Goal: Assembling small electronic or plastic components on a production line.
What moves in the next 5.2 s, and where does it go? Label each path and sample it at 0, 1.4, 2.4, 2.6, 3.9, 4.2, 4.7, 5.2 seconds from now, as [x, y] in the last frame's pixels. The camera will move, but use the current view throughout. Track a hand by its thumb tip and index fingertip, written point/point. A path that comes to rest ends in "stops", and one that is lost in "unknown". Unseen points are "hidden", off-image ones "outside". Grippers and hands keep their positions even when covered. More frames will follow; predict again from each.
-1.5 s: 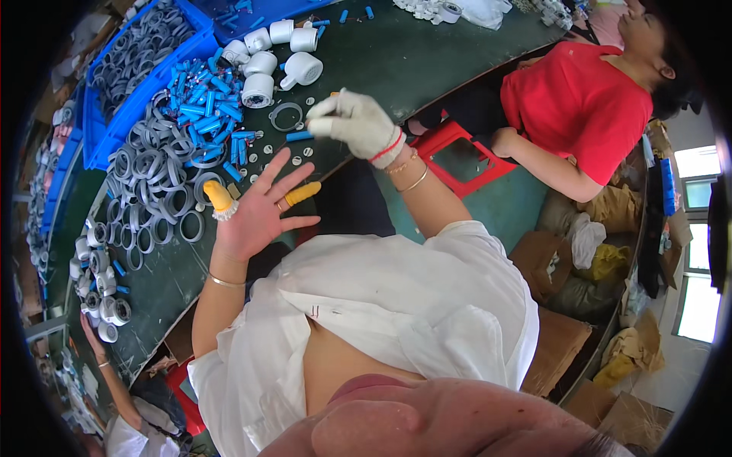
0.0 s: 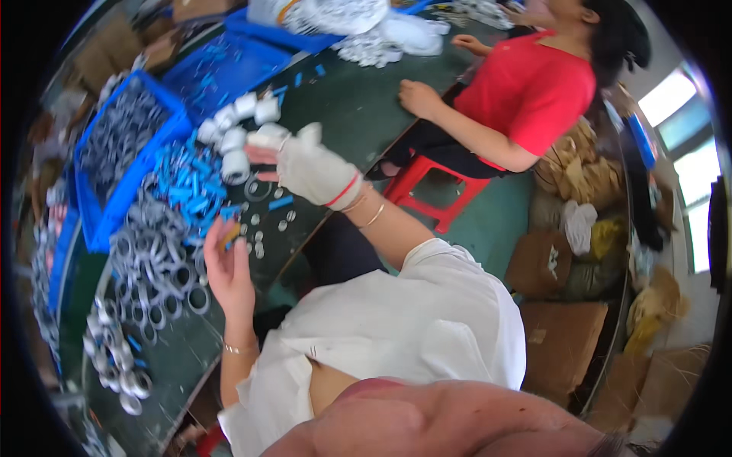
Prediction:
white knit glove with red cuff: [317, 171] [282, 223] [315, 233] [328, 232] [377, 189] [378, 192] [391, 180] [390, 183]
yellow finger cot with white lining: [232, 233] [308, 174] [308, 174] [308, 174] [308, 174] [308, 174] [308, 174] hidden
yellow rubber finger cot: hidden hidden [249, 245] [279, 250] [331, 183] [312, 174] hidden hidden
small white finger wrap: hidden hidden hidden [256, 223] [330, 162] [325, 166] [301, 153] [298, 128]
left hand: [240, 244]/[218, 220] [235, 206]/[232, 192] [240, 220]/[245, 210] [276, 226]/[276, 208] [325, 171]/[325, 160] [327, 182]/[324, 149] [302, 155]/[300, 145] [331, 132]/[336, 127]
right hand: [272, 163]/[250, 157] [235, 261]/[211, 187] [280, 293]/[259, 247] [295, 285]/[250, 222] [343, 167]/[321, 167] [361, 157]/[321, 168] [392, 133]/[344, 142] [383, 145]/[342, 138]

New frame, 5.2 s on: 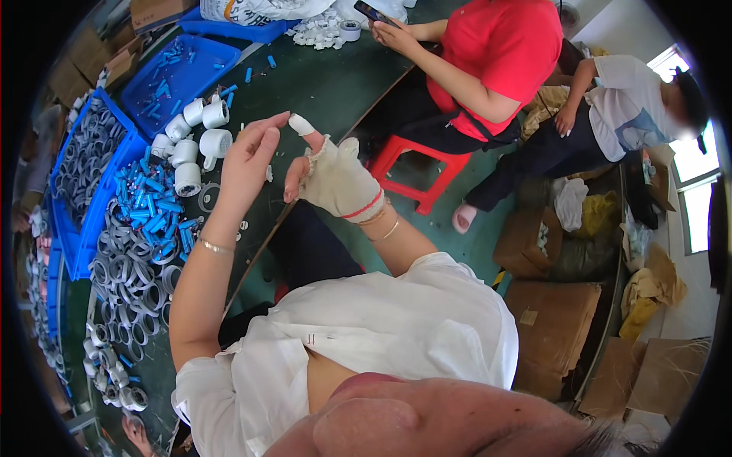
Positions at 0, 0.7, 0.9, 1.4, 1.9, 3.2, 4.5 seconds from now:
white knit glove with red cuff: [343, 183] [317, 207] [318, 201] [303, 200] [313, 191] [251, 152] [239, 188]
small white finger wrap: [247, 127] [242, 90] stops
left hand: [277, 129]/[286, 121] [264, 173]/[279, 160] [196, 191]/[253, 138] [157, 207]/[219, 143] [158, 219]/[217, 154] [205, 167]/[200, 157] [187, 167]/[182, 158]
right hand: [332, 141]/[287, 136] [269, 250]/[249, 160] [274, 222]/[265, 130] [249, 213]/[256, 141] [260, 194]/[271, 139] [263, 83]/[190, 110] [189, 181]/[181, 130]

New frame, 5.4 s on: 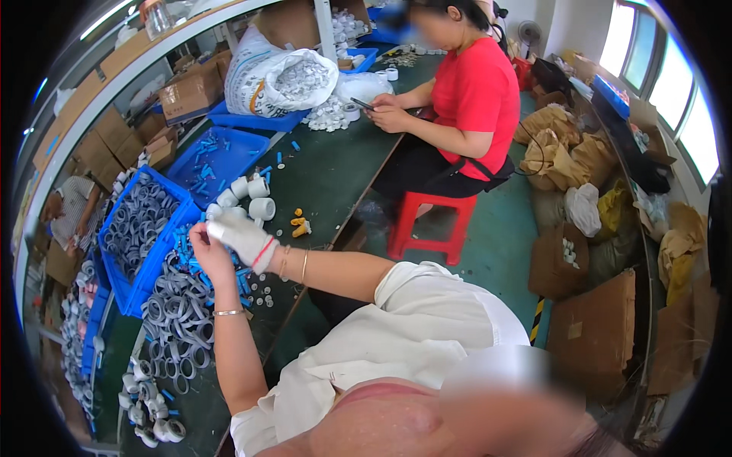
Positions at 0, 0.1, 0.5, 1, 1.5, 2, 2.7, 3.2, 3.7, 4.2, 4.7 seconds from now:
white knit glove with red cuff: [245, 239] [245, 213] [214, 216] [184, 209] [188, 211] [191, 241] [325, 171] stops
left hand: [208, 221]/[212, 223] [203, 216]/[210, 210] [178, 220]/[184, 214] [190, 234]/[189, 226] [170, 219]/[173, 224] [158, 261]/[154, 257] [298, 398]/[290, 397] [299, 401]/[287, 399] [300, 403]/[289, 400] [298, 436]/[303, 427] [296, 449]/[298, 443]
right hand: [213, 220]/[213, 225] [209, 202]/[213, 197] [178, 224]/[193, 214] [172, 235]/[151, 218] [153, 225]/[150, 220] [208, 245]/[207, 225] [337, 187]/[341, 175] [311, 388]/[284, 384] outside [269, 352]/[275, 351] [278, 341]/[289, 341]

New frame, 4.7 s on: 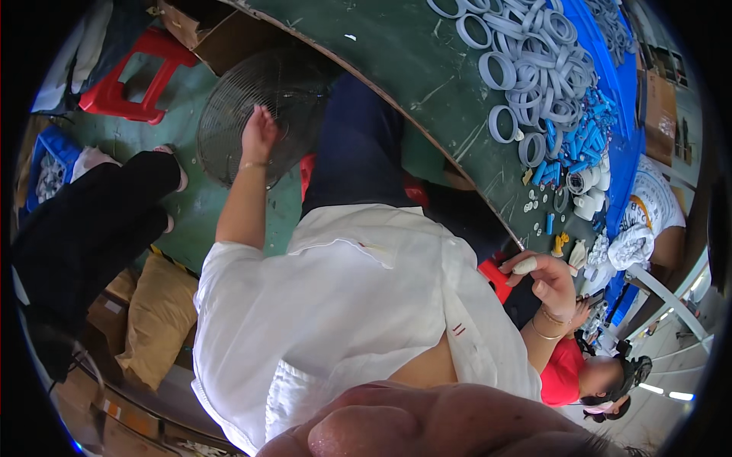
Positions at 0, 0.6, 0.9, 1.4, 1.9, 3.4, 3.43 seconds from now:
white knit glove with red cuff: [578, 255] [578, 255] [578, 255] [578, 255] [578, 255] [621, 213] [621, 209]
yellow finger cot with white lining: [558, 247] [558, 247] [558, 247] [558, 247] [551, 233] stops
left hand: [253, 110]/[263, 113] [261, 164]/[263, 163] [286, 114]/[288, 111] [476, 229]/[472, 219] outside [493, 141]/[507, 141] [492, 141]/[506, 143]
right hand: [538, 288]/[517, 270] [496, 275]/[487, 262] [479, 273]/[470, 264] [582, 308]/[571, 293] [545, 244]/[556, 242] [618, 223]/[615, 216] [619, 219]/[616, 212]

